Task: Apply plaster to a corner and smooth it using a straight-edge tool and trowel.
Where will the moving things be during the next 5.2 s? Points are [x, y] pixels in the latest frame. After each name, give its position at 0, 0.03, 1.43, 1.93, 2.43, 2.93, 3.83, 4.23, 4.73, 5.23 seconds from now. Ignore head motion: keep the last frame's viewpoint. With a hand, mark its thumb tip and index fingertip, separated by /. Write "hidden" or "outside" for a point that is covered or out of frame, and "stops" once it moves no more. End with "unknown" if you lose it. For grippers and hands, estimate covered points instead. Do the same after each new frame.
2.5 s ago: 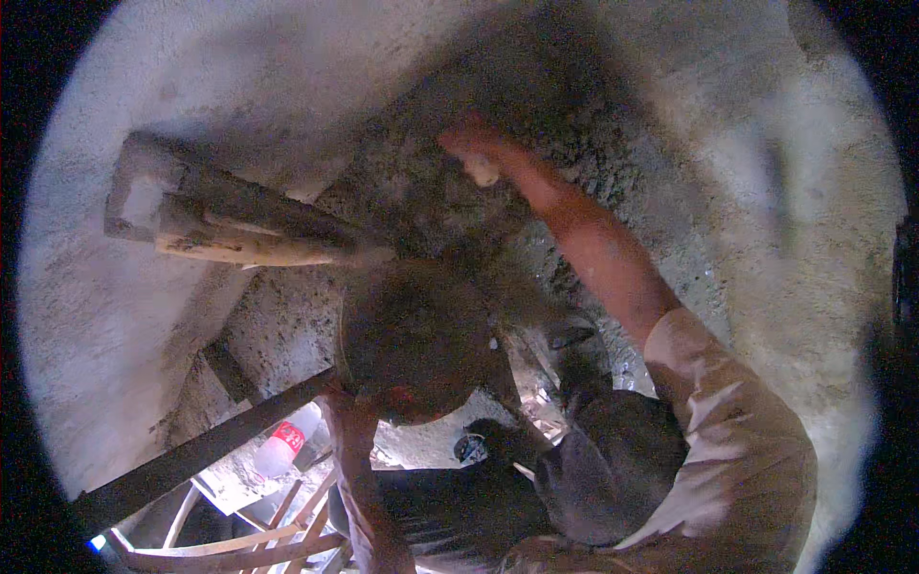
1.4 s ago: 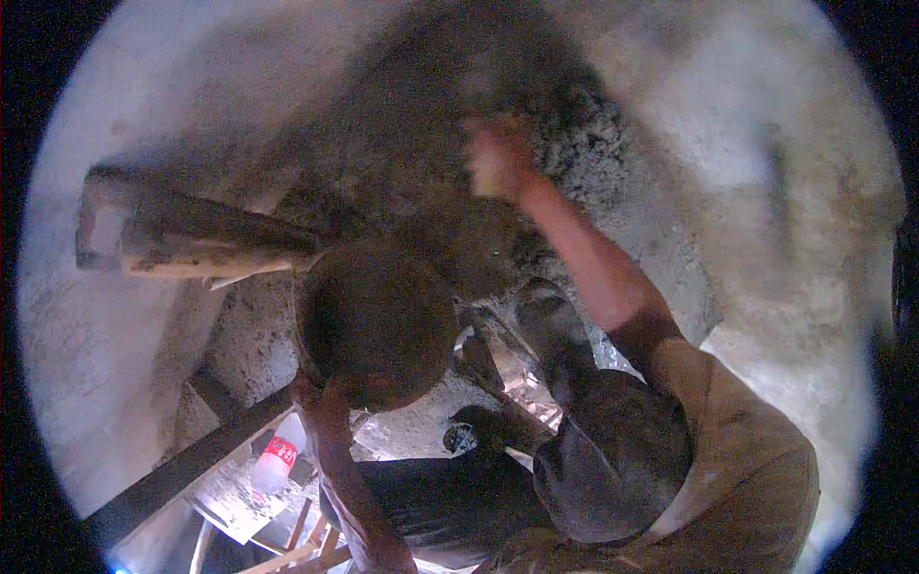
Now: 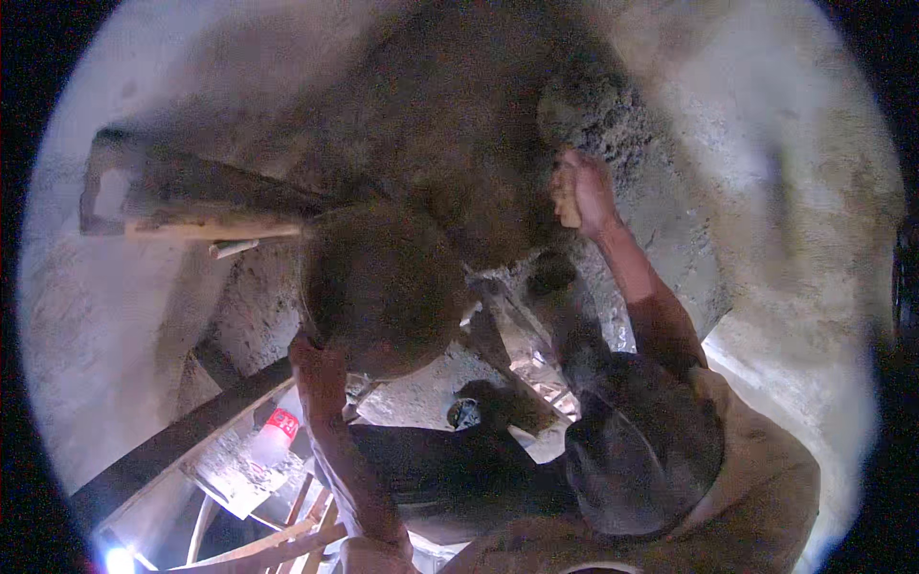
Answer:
mortar-coated bucket: [382, 290] [375, 292] [387, 252] [391, 251] [376, 256] [390, 244] [454, 144] [447, 156] [506, 260] hidden
wooden-handled trowel: [560, 143] [555, 143] [634, 278] [593, 208] [603, 175] [550, 129] [679, 122] [614, 109] [542, 217] [787, 441]
left hand: [340, 333]/[324, 318] [338, 337]/[322, 322] [340, 316]/[319, 298] [348, 312]/[331, 301] [337, 321]/[327, 304] [347, 306]/[337, 298] [408, 227]/[398, 194] [408, 213]/[406, 199] [453, 355]/[444, 307] unknown
right hand: [540, 170]/[540, 179] [541, 169]/[538, 176] [656, 295]/[653, 289] [609, 230]/[600, 222] [611, 201]/[607, 217] [542, 145]/[537, 158] [665, 186]/[677, 172] [638, 179]/[643, 148] [649, 271]/[606, 214] [845, 452]/[866, 342]

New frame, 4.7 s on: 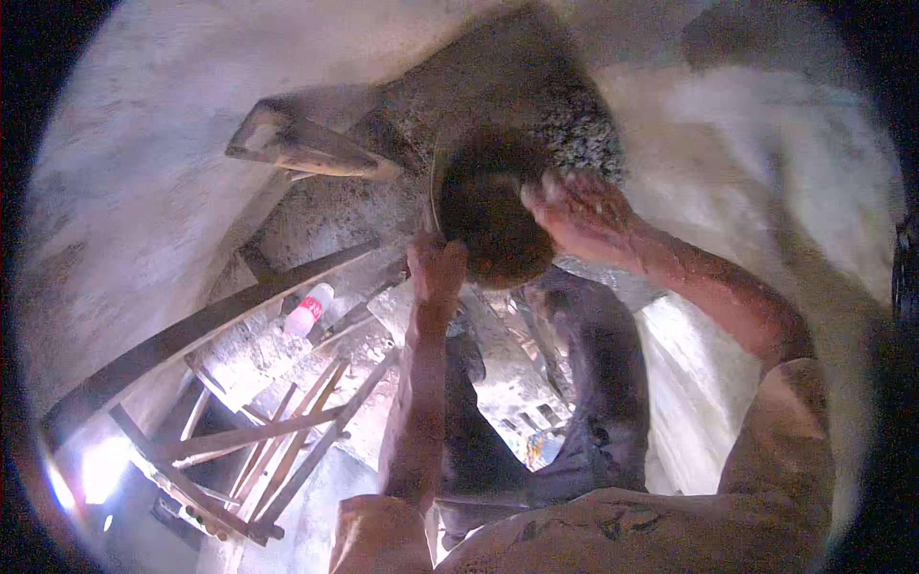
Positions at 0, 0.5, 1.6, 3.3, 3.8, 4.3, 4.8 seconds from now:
mortar-coated bucket: [494, 207] [512, 286] [462, 480] [396, 536] outside outside outside
wooden-handled trowel: [511, 192] [524, 235] [518, 450] [470, 474] outside outside outside
left hand: [462, 241]/[462, 221] [484, 363]/[459, 298] [414, 539]/[399, 491] [309, 540]/[266, 488] outside/[185, 568] outside outside/[294, 536]
right hand: [555, 225]/[539, 197] [577, 274]/[573, 236] [561, 492]/[577, 471] [475, 513]/[486, 490] outside outside outside

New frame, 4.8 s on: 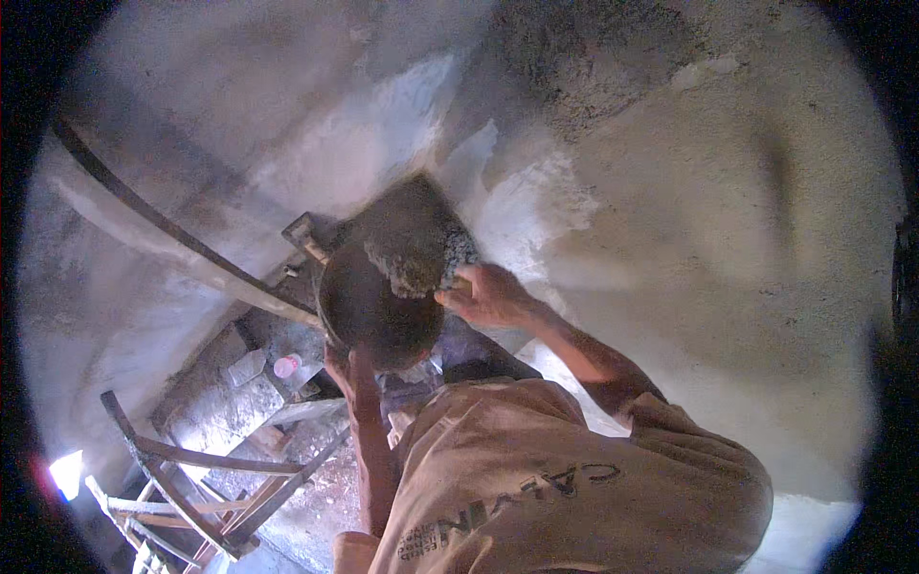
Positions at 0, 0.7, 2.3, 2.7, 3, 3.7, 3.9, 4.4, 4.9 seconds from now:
mortar-coated bucket: [378, 304] [361, 377] [348, 370] [380, 325] [392, 301] [395, 289] [381, 304] [360, 352] [398, 280]
wooden-handled trowel: [416, 276] [619, 127] [611, 153] [469, 263] [431, 301] [420, 255] [413, 192] [626, 55] [426, 279]
left hand: [358, 343]/[347, 323] [351, 407]/[334, 396] [339, 385]/[328, 375] [354, 361]/[342, 347] [379, 324]/[361, 289] [375, 326]/[362, 307] [362, 347]/[351, 330] [350, 386]/[336, 380] [385, 307]/[366, 283]
right hand: [439, 298]/[459, 293] [620, 133]/[611, 136] [662, 161]/[659, 162] [516, 271]/[514, 263] [464, 306]/[453, 290] [453, 279]/[468, 268] [448, 218]/[458, 202] [626, 72]/[619, 67] [453, 285]/[453, 277]

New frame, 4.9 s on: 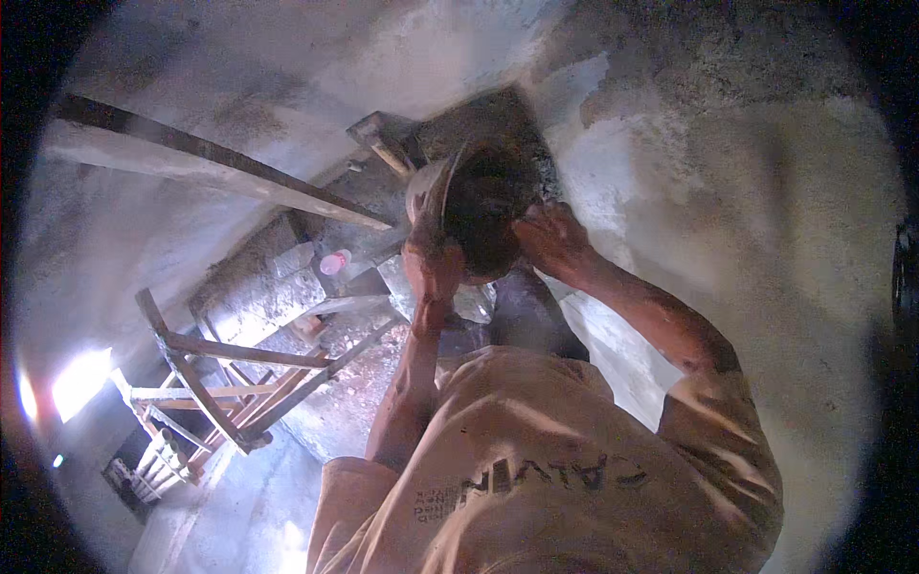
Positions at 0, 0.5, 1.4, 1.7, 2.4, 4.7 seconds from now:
mortar-coated bucket: [471, 210] [460, 192] [392, 279] [443, 226] [466, 218] [494, 207]
wooden-handled trowel: [503, 215] [468, 220] outside [562, 122] [500, 236] [530, 218]
left hand: [450, 237]/[434, 205] [424, 222]/[414, 192] [382, 307]/[365, 294] [409, 257]/[402, 246] [442, 242]/[424, 185] [451, 241]/[452, 183]
right hand: [531, 230]/[533, 221] [495, 256]/[501, 239] outside [610, 152]/[617, 138] [511, 247]/[514, 235] [539, 238]/[539, 225]

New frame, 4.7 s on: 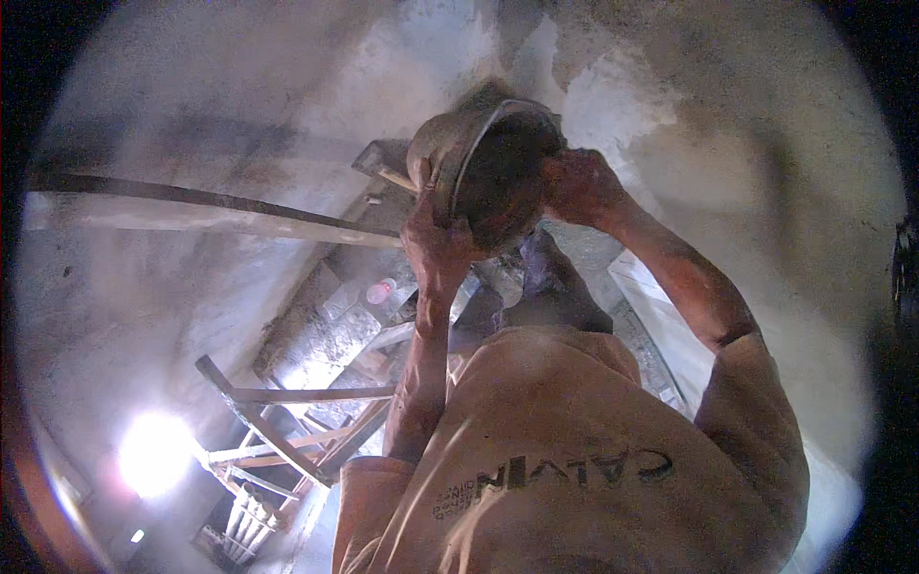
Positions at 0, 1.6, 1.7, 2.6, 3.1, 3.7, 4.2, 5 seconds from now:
mortar-coated bucket: [484, 175] [467, 219] [469, 216] [536, 167] [489, 171] [427, 237] [471, 202] [533, 145]
wooden-handled trowel: [528, 181] [626, 61] [602, 98] [525, 202] [503, 181] [623, 91] [589, 101] [552, 179]
left hand: [455, 218]/[440, 167] [432, 259]/[427, 245] [440, 249]/[432, 237] [481, 208]/[471, 153] [462, 216]/[455, 194] [413, 269]/[399, 258] [447, 227]/[434, 228] [480, 192]/[460, 125]
right hand: [544, 196]/[540, 184] [684, 108]/[675, 96] [663, 132]/[653, 120] [548, 205]/[557, 212] [541, 208]/[550, 230] [705, 105]/[699, 110] [637, 132]/[642, 122] [555, 178]/[563, 170]

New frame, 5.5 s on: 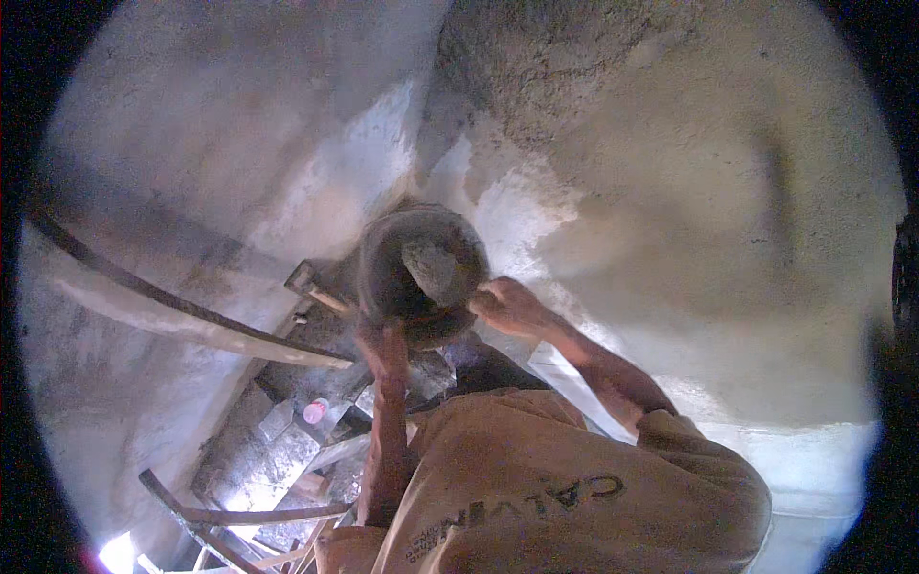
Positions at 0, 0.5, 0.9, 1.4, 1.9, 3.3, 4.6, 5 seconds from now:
mortar-coated bucket: [422, 276] [347, 357] [380, 322] [447, 262] [443, 259] [379, 235] [401, 234] [397, 243]
wooden-handled trowel: [442, 276] [579, 91] [530, 180] [457, 259] [453, 261] [428, 245] [414, 247] [430, 245]
left hand: [394, 322]/[379, 305] [337, 394]/[322, 385] [363, 356]/[352, 345] [400, 293]/[394, 264] [398, 283]/[400, 250] [361, 278]/[345, 268] [369, 287]/[352, 267] [381, 299]/[351, 264]
right hand: [473, 306]/[482, 303] [604, 109]/[593, 114] [577, 221]/[570, 208] [470, 302]/[470, 298] [467, 296]/[468, 292] [461, 269]/[455, 259] [442, 260]/[438, 251] [439, 259]/[447, 262]

